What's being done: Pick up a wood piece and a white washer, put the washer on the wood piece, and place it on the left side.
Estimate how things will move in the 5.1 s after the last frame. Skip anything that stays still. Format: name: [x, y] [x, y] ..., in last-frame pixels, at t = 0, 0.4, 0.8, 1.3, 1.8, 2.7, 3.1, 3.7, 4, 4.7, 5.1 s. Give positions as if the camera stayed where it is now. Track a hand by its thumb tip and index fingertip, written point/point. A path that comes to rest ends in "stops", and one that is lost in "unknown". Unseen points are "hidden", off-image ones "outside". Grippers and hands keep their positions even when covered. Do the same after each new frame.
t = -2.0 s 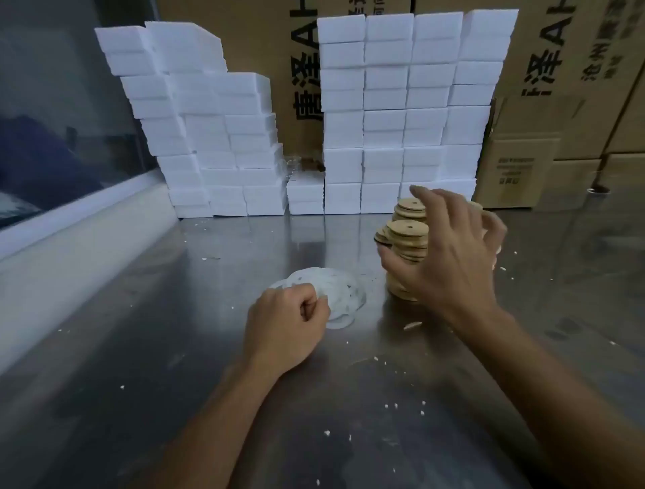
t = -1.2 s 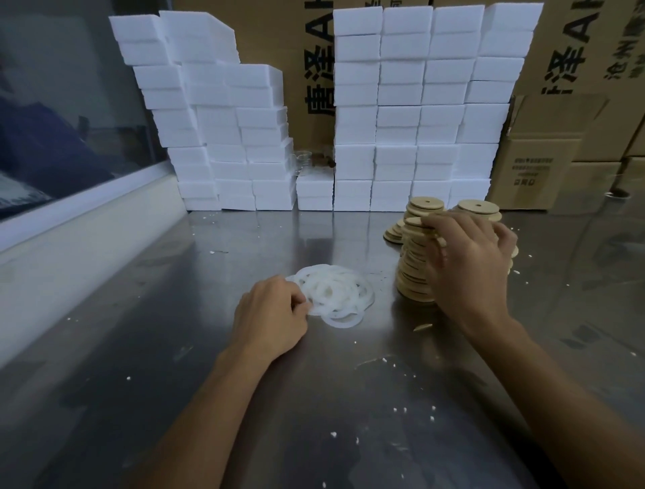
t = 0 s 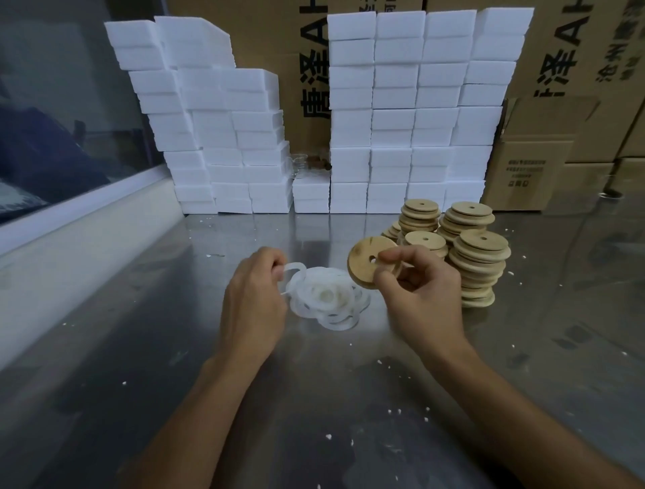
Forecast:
round wooden lid with center hole: [373, 261] [363, 273] [353, 281] [342, 287] [339, 298] [338, 307] [337, 304] [333, 295] [331, 290] [337, 301] [338, 294]
translucent white ring washer: [289, 277] [303, 275] [324, 285] [339, 292] [340, 298] [338, 307] [337, 306] [334, 299] [332, 295] [340, 304] [340, 297]
left hand: [270, 271]/[282, 269] [284, 269]/[289, 259] [317, 277]/[323, 273] [323, 278]/[325, 275] [319, 284]/[323, 286] [315, 300]/[315, 304] [329, 293]/[333, 291] [314, 283]/[315, 285] [308, 282]/[311, 284] [327, 287]/[330, 285] [323, 286]/[324, 286]
right hand: [380, 271]/[379, 260] [374, 273]/[376, 270] [362, 273]/[359, 275] [351, 275]/[351, 281] [356, 282]/[355, 287] [357, 306]/[359, 307] [352, 300]/[346, 294] [350, 294]/[354, 296] [353, 291]/[354, 295] [354, 298]/[356, 297] [359, 285]/[356, 288]

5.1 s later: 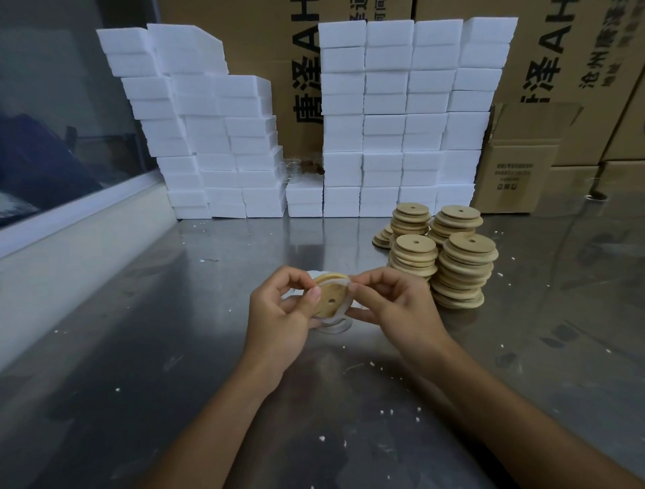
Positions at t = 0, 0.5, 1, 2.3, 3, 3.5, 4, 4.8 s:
left hand: [316, 289]/[317, 290] [315, 289]/[312, 293] [324, 289]/[327, 287] [331, 298]/[332, 294] [318, 295]/[315, 300] [322, 293]/[324, 292] [318, 287]/[320, 290] [308, 293]/[314, 299]
right hand: [352, 288]/[349, 291] [352, 285]/[350, 291] [351, 290]/[351, 291] [343, 299]/[340, 296] [349, 296]/[347, 292] [347, 301]/[349, 300] [342, 294]/[345, 292] [355, 277]/[350, 270]

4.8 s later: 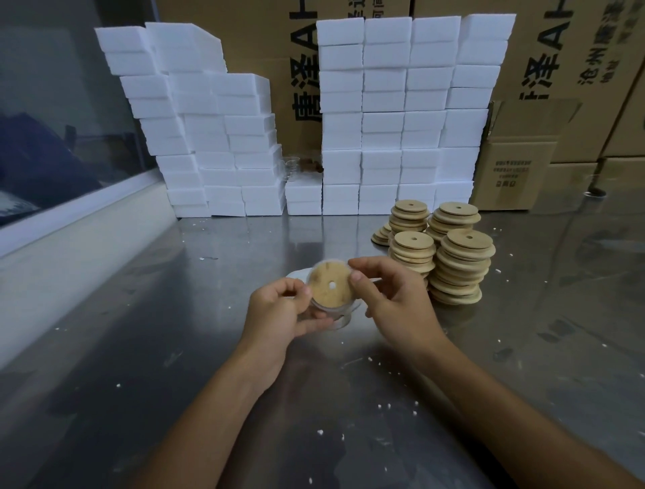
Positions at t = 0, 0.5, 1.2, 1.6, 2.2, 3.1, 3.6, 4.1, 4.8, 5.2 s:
round wooden lid with center hole: [332, 285] [241, 287] [259, 252] stops
translucent white ring washer: [332, 287] [241, 290] hidden hidden hidden hidden hidden hidden hidden hidden
round wooden lid with center hole: [412, 242] [412, 242] [412, 242] [409, 245] [372, 250] [364, 266] [367, 266] [335, 285] [335, 299] [333, 298]
translucent white ring washer: hidden hidden hidden hidden hidden [313, 307] [321, 299] [331, 298] stops
left hand: [306, 290]/[312, 295] [230, 298]/[237, 295] [262, 294]/[255, 286] [271, 295]/[270, 293] [320, 313]/[319, 313] [321, 315]/[315, 320] [313, 293]/[325, 289] [319, 281]/[324, 281] [317, 286]/[320, 285] [313, 287]/[316, 289]
right hand: [353, 273]/[347, 266] [357, 279]/[349, 278] [378, 265]/[374, 261] [397, 259]/[403, 245] [371, 254]/[376, 239] [372, 270]/[369, 266] [378, 274]/[370, 265] [331, 288]/[332, 297] [346, 282]/[347, 286] [350, 286]/[351, 291]

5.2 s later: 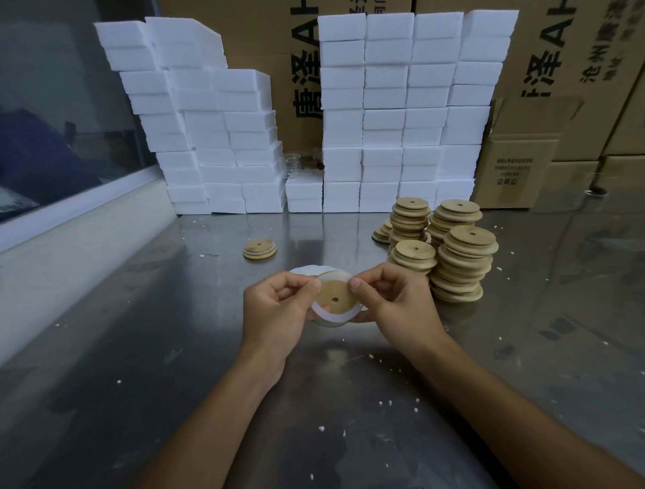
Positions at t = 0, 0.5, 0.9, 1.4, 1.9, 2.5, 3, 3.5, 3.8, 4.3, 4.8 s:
round wooden lid with center hole: [335, 295] [332, 297] [336, 302] [328, 300] [330, 289] [328, 295] [326, 288] [328, 288] [325, 286] [324, 284] [327, 295]
translucent white ring washer: [336, 297] [333, 299] [336, 308] [329, 305] [330, 293] [330, 299] [327, 293] [328, 294] [326, 290] [325, 288] [328, 298]
right hand: [351, 284]/[352, 288] [351, 287]/[352, 295] [349, 298]/[347, 299] [345, 294]/[348, 299] [351, 286]/[351, 291] [351, 289]/[349, 288] [350, 282]/[348, 290] [352, 285]/[349, 286] [348, 288]/[346, 292] [344, 287]/[347, 288] [342, 293]/[340, 288]

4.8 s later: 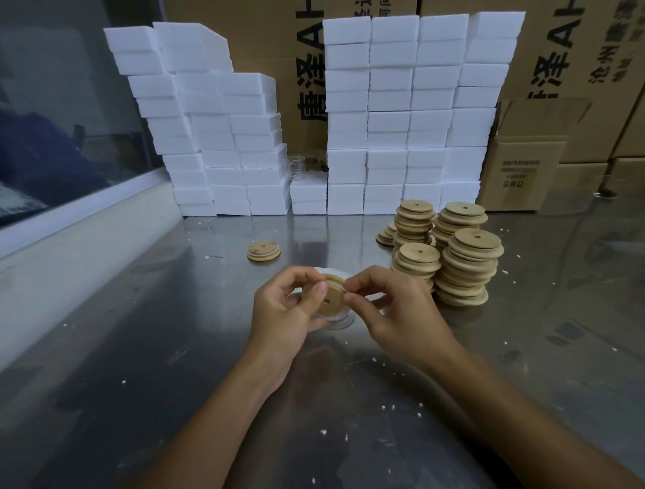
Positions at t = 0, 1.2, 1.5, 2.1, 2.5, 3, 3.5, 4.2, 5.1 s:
round wooden lid with center hole: [331, 297] [324, 295] [324, 294] [332, 298] [325, 288] [336, 301] [323, 285] [316, 272] [259, 232]
translucent white ring washer: [332, 300] [326, 298] [326, 297] [333, 300] [327, 289] [339, 303] [325, 288] [318, 274] [257, 237]
left hand: [325, 284]/[325, 282] [318, 281]/[315, 280] [315, 278]/[315, 279] [323, 286]/[329, 281] [312, 280]/[312, 278] [329, 290]/[334, 287] [306, 277]/[308, 277] [288, 276]/[293, 281] [247, 240]/[249, 243]
right hand: [345, 295]/[343, 290] [347, 293]/[346, 293] [346, 294]/[346, 294] [350, 292]/[347, 288] [344, 290]/[351, 289] [348, 292]/[347, 289] [342, 291]/[349, 284] [356, 279]/[356, 278] [358, 285]/[355, 286]

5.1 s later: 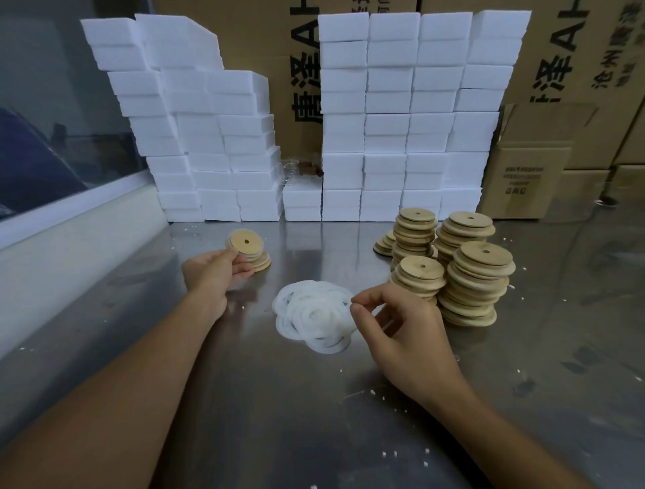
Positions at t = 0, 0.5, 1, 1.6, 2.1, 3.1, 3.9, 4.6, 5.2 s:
round wooden lid with center hole: [485, 257] [485, 257] [478, 255] [479, 255] [477, 240] [358, 315] [353, 308] [348, 319] [347, 323]
translucent white ring washer: hidden hidden hidden [303, 324] [300, 324] [347, 323] [344, 311] [348, 322] [347, 328]
left hand: [233, 251]/[236, 254] [243, 266]/[251, 273] [319, 321]/[308, 311] [324, 336]/[315, 322] [309, 318]/[311, 324] [333, 292]/[345, 304] [335, 294]/[331, 296] [335, 303]/[336, 306] [333, 311]/[326, 312]
right hand: [354, 306]/[351, 308] [418, 269]/[419, 261] [453, 265]/[462, 249] [446, 262]/[463, 249] [469, 246]/[481, 233] [364, 291]/[353, 301] [357, 300]/[358, 298] [361, 305]/[359, 304] [363, 312]/[360, 310]

